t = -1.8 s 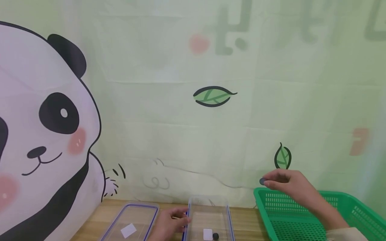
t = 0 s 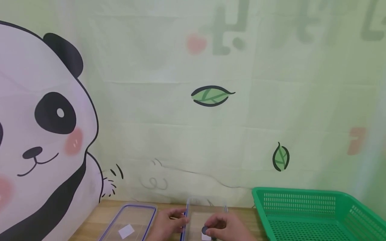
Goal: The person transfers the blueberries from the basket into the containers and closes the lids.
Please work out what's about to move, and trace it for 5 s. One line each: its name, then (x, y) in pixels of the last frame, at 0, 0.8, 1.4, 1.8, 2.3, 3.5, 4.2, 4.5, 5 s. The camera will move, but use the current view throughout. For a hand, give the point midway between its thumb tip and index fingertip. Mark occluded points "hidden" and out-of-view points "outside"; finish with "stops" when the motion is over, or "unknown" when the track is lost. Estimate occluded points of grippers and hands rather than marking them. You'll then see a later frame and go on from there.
blueberry: (204, 230) (205, 239) outside hidden hidden hidden hidden hidden hidden
right hand: (203, 220) (202, 226) (204, 219) (215, 203) (235, 188) (258, 192) (257, 206) stops

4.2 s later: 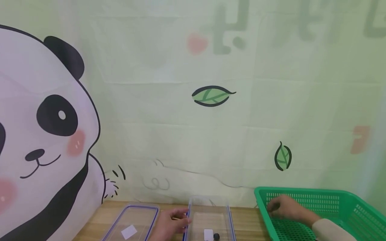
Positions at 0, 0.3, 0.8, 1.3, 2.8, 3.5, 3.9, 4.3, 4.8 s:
blueberry: hidden hidden hidden hidden (262, 180) (237, 201) (218, 221) (215, 233) (211, 234)
right hand: (259, 206) (259, 208) (259, 209) (261, 210) (253, 176) (230, 194) (213, 212) (211, 223) (211, 224)

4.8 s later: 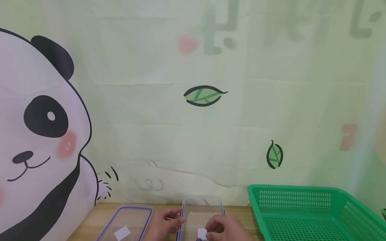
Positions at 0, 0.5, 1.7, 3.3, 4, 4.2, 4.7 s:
clear plastic lid with blue rim: (122, 233) (122, 233) (122, 233) (122, 232) (138, 206) (148, 202) (178, 197)
left hand: (182, 207) (175, 200) (122, 199) (110, 219) (122, 194) (130, 190) (157, 188)
right hand: (204, 223) (198, 215) (147, 217) (144, 222) (162, 196) (173, 192) (199, 185)

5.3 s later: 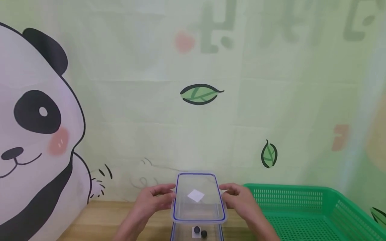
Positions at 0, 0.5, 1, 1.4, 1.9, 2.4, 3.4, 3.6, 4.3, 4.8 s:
clear plastic lid with blue rim: (197, 196) (198, 192) (198, 185) (198, 186) (197, 195) (195, 206) (196, 212) (196, 214) (193, 215) (192, 216)
left hand: (174, 185) (174, 184) (175, 179) (175, 178) (175, 184) (175, 196) (176, 204) (177, 205) (175, 205) (174, 206)
right hand: (217, 185) (218, 182) (217, 180) (217, 175) (215, 183) (212, 194) (213, 202) (213, 204) (210, 205) (209, 206)

